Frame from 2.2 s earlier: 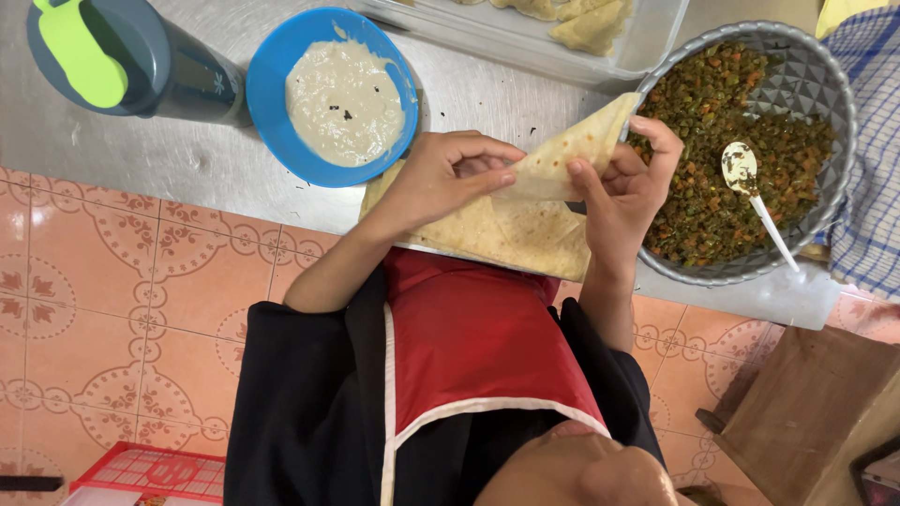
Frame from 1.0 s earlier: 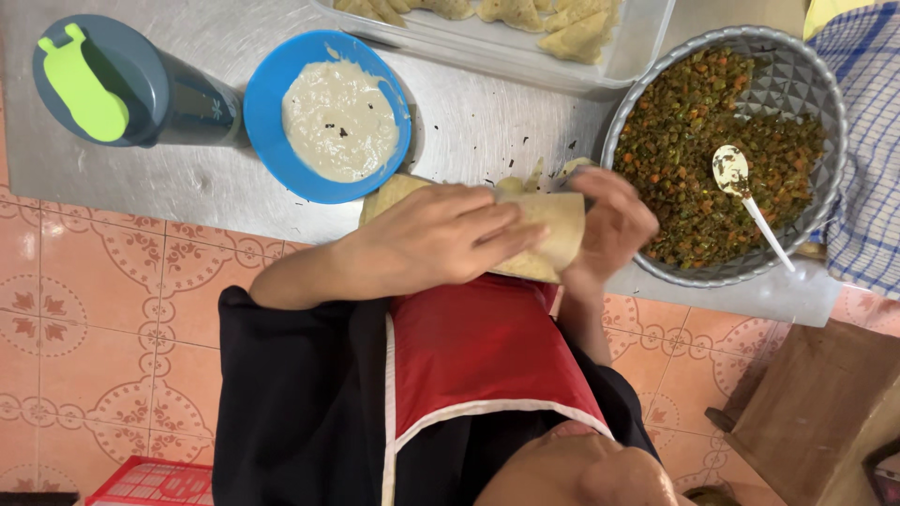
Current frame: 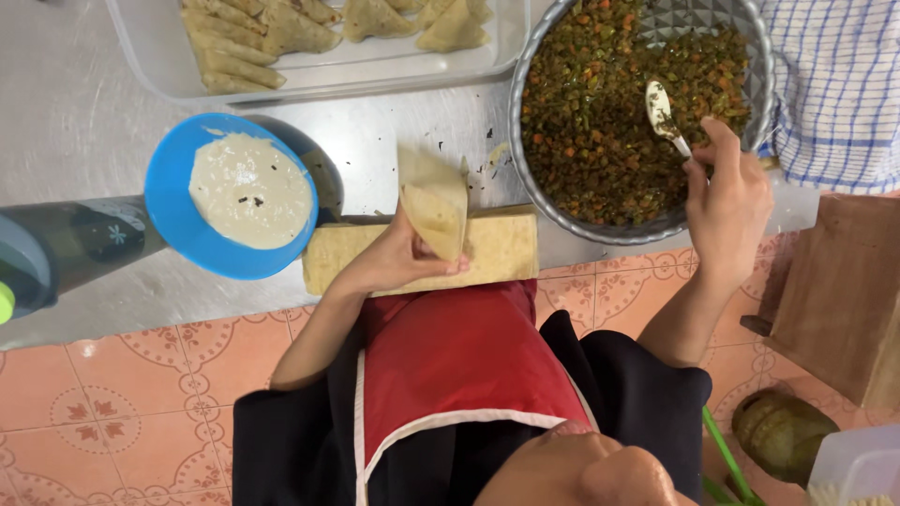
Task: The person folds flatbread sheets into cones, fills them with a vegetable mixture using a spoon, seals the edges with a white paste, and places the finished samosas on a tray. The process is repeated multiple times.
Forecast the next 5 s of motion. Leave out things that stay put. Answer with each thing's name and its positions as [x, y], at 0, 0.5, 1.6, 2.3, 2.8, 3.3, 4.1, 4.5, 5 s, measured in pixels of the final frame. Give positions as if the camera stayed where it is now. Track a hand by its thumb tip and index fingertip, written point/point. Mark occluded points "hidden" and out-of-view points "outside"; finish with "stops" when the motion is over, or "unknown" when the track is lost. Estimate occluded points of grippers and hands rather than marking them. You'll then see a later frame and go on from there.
flatbread sheet folded into a samosa: [435, 208] [414, 239] [526, 113] [612, 85] [589, 134] [604, 155] [621, 155] [597, 154] [582, 139]
white plastic spoon: [676, 138] [712, 124] [651, 134] [693, 133] [640, 146] [648, 146] stops
left hand: [457, 268]/[455, 218] [431, 301]/[442, 275] [525, 157]/[524, 116] [600, 152]/[593, 77] [571, 171]/[586, 120] [599, 135]/[602, 101] [575, 189]/[575, 160] [569, 199]/[599, 175] [578, 212]/[576, 151]
right hand: [696, 168]/[710, 134] [762, 131]/[746, 116] [687, 143]/[688, 133] [749, 178]/[731, 174] [627, 181]/[645, 157] [618, 194]/[614, 149] [635, 183]/[637, 150] [615, 174]/[669, 134] [595, 193]/[657, 135]

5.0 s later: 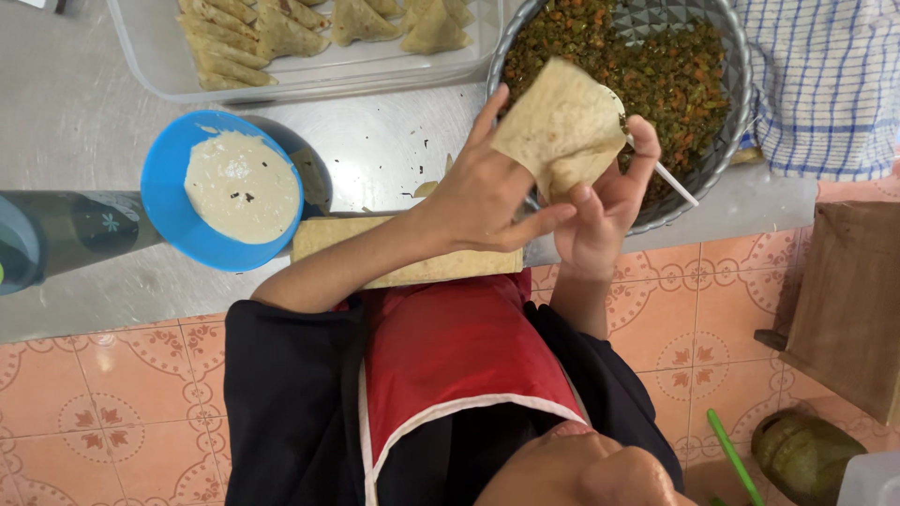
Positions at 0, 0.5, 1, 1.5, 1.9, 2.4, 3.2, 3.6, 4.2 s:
flatbread sheet folded into a samosa: [562, 129] [553, 151] [487, 179] [439, 152] [334, 263] [218, 241] [261, 237] [285, 206] [371, 220]
left hand: [561, 200]/[556, 141] [518, 191]/[528, 172] [452, 216]/[450, 209] [394, 197]/[389, 176] [344, 279]/[332, 236] [237, 253]/[199, 226] [272, 265]/[243, 202] [299, 227]/[256, 172] [341, 251]/[341, 207]
right hand: [578, 182]/[638, 124] [566, 179]/[605, 120] [492, 201]/[513, 120] [453, 178]/[487, 130] [351, 255]/[321, 236] [254, 196]/[288, 189] [270, 214]/[271, 212] [343, 286]/[336, 247] [405, 195]/[407, 161]

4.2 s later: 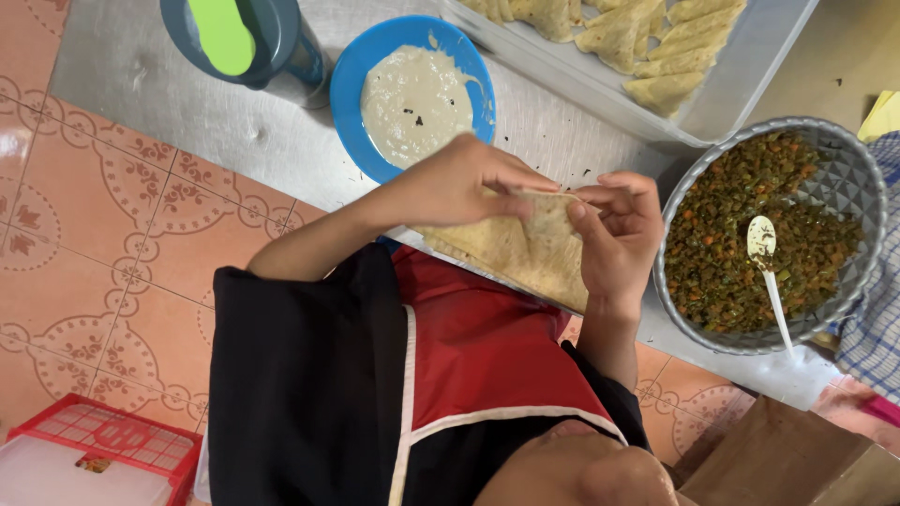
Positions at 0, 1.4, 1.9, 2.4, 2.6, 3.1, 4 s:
flatbread sheet folded into a samosa: [546, 208] [772, 238] [610, 22] [549, 5] [550, 25] stops
rectangular flatbread sheet: [513, 253] [513, 253] [513, 253] [513, 253] [513, 253] [555, 252] [533, 245]
right hand: [578, 206]/[606, 182] [770, 258]/[831, 230] [635, 37]/outside outside [632, 74]/[648, 41] [616, 278]/[650, 261] [572, 253]/[589, 239]

